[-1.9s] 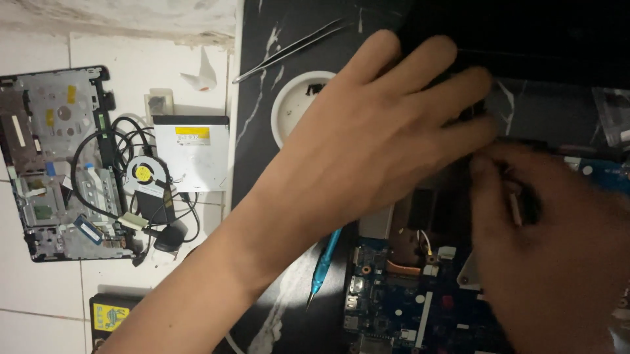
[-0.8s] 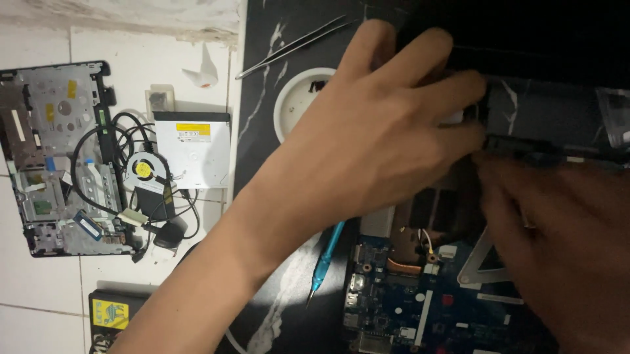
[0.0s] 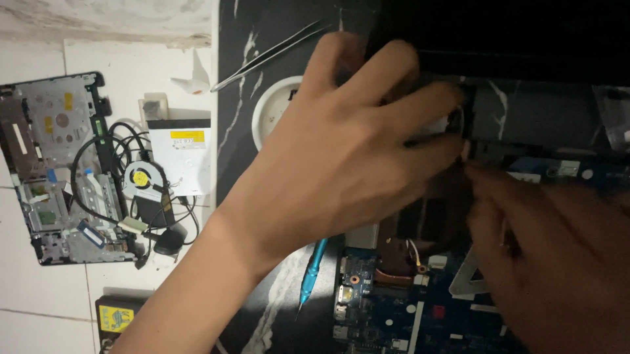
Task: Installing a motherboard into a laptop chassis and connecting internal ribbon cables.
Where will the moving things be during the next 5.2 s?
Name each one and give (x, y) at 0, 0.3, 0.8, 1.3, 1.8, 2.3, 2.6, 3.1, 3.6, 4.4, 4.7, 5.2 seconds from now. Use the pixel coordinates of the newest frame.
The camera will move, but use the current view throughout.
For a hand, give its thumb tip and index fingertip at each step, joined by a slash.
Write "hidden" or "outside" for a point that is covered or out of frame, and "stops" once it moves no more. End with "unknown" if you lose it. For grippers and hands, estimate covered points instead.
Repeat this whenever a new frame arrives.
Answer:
black display cable with connector: (507, 232) (507, 231) (465, 162) (484, 158) (487, 150) (492, 144) (502, 140) (496, 137) (479, 137) (487, 158) (487, 165) (486, 157)
left hand: (437, 160)/(445, 140) (441, 155)/(442, 144) (423, 165)/(443, 147) (425, 160)/(446, 158) (402, 189)/(460, 168) (428, 179)/(452, 163) (411, 192)/(459, 161) (402, 193)/(457, 161) (420, 188)/(447, 164) (433, 176)/(470, 155) (428, 180)/(472, 155) (450, 199)/(461, 173)
right hand: (495, 203)/(486, 173) (480, 197)/(481, 178) (504, 220)/(473, 182) (514, 185)/(486, 176) (505, 177)/(499, 163) (537, 177)/(516, 154) (521, 170)/(504, 166) (521, 149)/(512, 146) (521, 130)/(508, 123) (492, 204)/(489, 176) (491, 204)/(487, 182) (503, 187)/(509, 144)

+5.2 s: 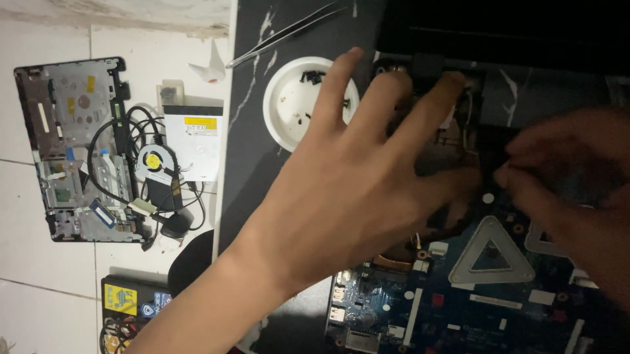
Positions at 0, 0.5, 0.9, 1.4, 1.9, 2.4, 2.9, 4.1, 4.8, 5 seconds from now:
black display cable with connector: (497, 157) (495, 153) (516, 160) (535, 166) (511, 149) (505, 153) (508, 160) (509, 165) stops
left hand: (456, 190)/(468, 164) (445, 188)/(460, 159) (440, 194)/(480, 172) (457, 193)/(493, 170) (484, 172)/(483, 149) (490, 166)/(493, 154) (491, 161)/(496, 156) (495, 175)/(507, 161) (496, 162)/(498, 163) (497, 162)/(496, 160)
right hand: (514, 188)/(522, 145) (516, 173)/(532, 137) (577, 185)/(579, 153) (591, 239)/(576, 189) (536, 165)/(540, 148) (530, 171)/(528, 160) (540, 189)/(527, 166) (531, 194)/(526, 176) (527, 186)/(531, 162) (522, 184)/(526, 163)

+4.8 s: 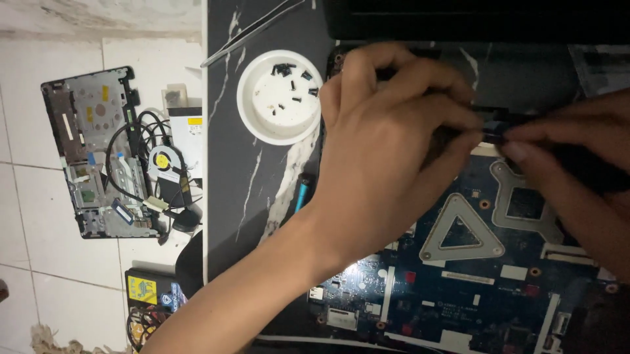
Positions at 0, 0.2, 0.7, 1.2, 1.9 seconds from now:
left hand: (468, 131)/(471, 133) (471, 132)/(469, 130) (474, 128)/(472, 128) (472, 157)/(476, 140) (474, 151)/(479, 133)
right hand: (522, 161)/(525, 136) (515, 159)/(519, 137) (520, 153)/(525, 136) (517, 174)/(525, 145) (526, 167)/(526, 144)

